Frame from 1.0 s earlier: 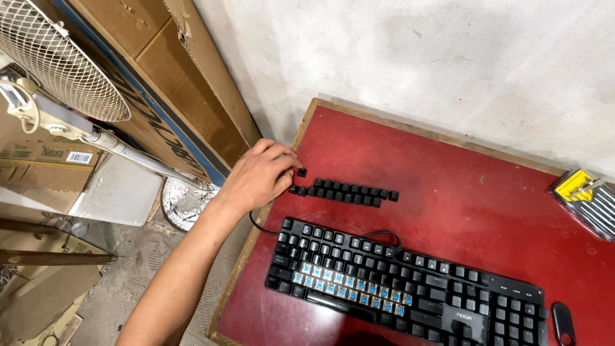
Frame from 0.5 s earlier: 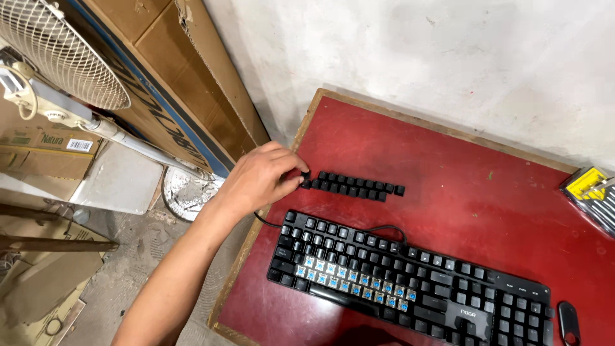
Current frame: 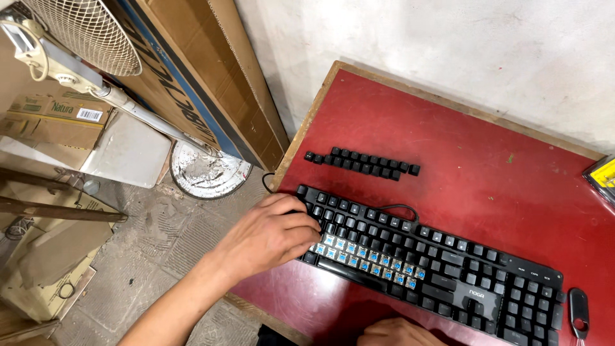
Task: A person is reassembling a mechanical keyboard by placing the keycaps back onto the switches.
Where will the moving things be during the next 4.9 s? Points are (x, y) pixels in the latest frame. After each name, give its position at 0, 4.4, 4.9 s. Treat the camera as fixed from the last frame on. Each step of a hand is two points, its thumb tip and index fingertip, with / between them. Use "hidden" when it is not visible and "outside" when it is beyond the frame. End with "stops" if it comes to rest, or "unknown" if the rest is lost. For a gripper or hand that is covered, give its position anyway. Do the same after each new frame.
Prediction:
black keycap: (345, 154) (336, 143) (340, 168)
left hand: (320, 240)/(316, 239) (327, 146)/(333, 139) (335, 173)/(337, 167)

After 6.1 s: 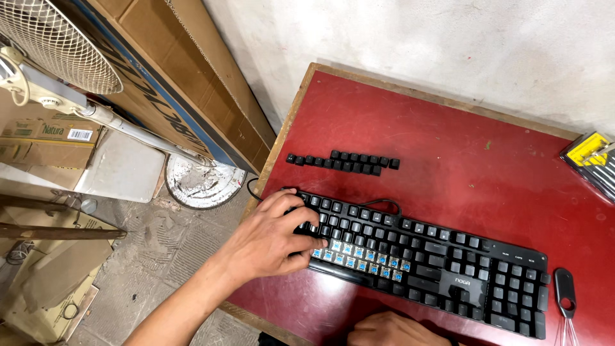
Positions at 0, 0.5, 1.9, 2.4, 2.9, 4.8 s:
black keycap: (335, 154) (335, 154) (332, 149) (330, 145) hidden (338, 245)
left hand: (314, 244)/(322, 246) (305, 247)/(326, 245) (316, 147)/(323, 148) (325, 155)/(326, 144) (342, 239)/(337, 234) (324, 150)/(330, 149)

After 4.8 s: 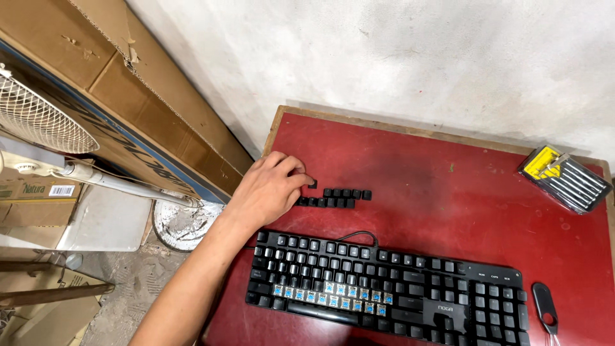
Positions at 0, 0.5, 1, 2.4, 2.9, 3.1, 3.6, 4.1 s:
black keycap: (312, 184) (313, 189) hidden (330, 285) stops
black keycap: (328, 192) (328, 192) (328, 192) (326, 190) (317, 181) (323, 193) hidden hidden
left hand: (298, 187)/(304, 185) (311, 196)/(309, 186) (326, 285)/(321, 285) (309, 192)/(319, 190) (314, 187)/(315, 180) (319, 198)/(318, 192) (347, 292)/(338, 291) (334, 290)/(334, 291)

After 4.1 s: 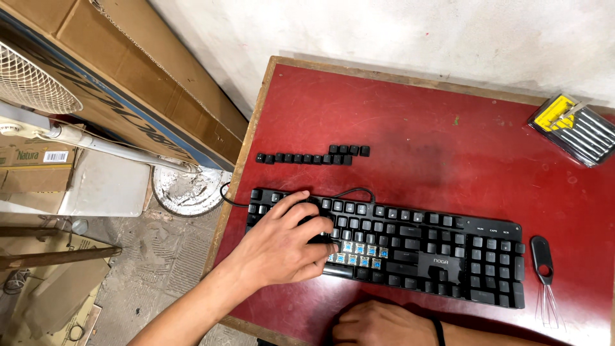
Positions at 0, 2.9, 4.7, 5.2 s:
left hand: (328, 247)/(328, 248) (348, 209)/(346, 198) (323, 151)/(336, 151) (329, 146)/(327, 143)
right hand: outside/(351, 345) (339, 325)/(365, 338) unknown

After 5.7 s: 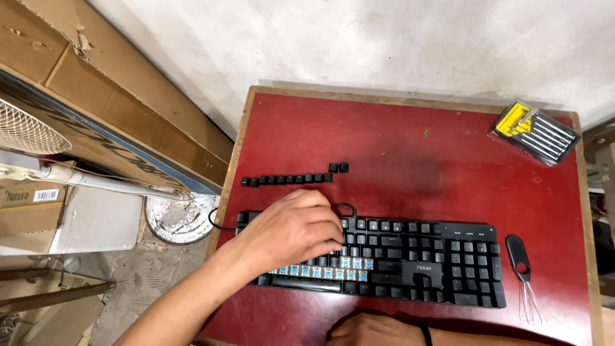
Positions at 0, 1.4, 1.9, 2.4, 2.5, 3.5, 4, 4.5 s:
black keycap: (333, 167) (333, 167) (326, 156) (353, 224) (353, 229) (358, 262) stops
black keycap: (344, 167) (344, 167) (344, 167) (344, 167) (344, 167) (344, 167) (343, 169) (385, 210)
left hand: (343, 251)/(339, 239) (318, 190)/(332, 186) (319, 160)/(319, 157) (352, 226)/(345, 222) (361, 250)/(350, 248) (349, 242)/(351, 242) (340, 175)/(338, 167) (385, 211)/(372, 209)

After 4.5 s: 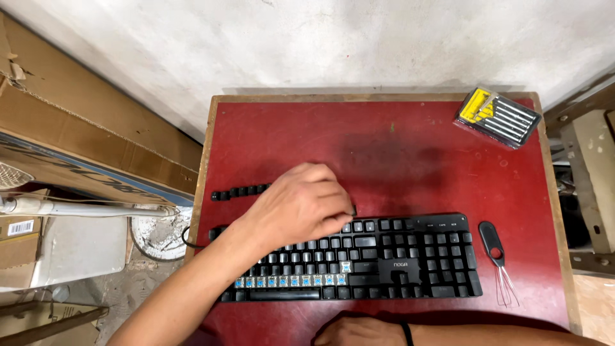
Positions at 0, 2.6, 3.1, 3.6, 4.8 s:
black keycap: (353, 212) hidden hidden hidden (336, 259)
black keycap: (215, 196) (205, 256) (218, 289) (231, 279) (235, 272)
left hand: (354, 213)/(342, 211) (425, 332)/(446, 326) (396, 333)/(410, 330) (381, 336)/outside (210, 204)/(209, 194)

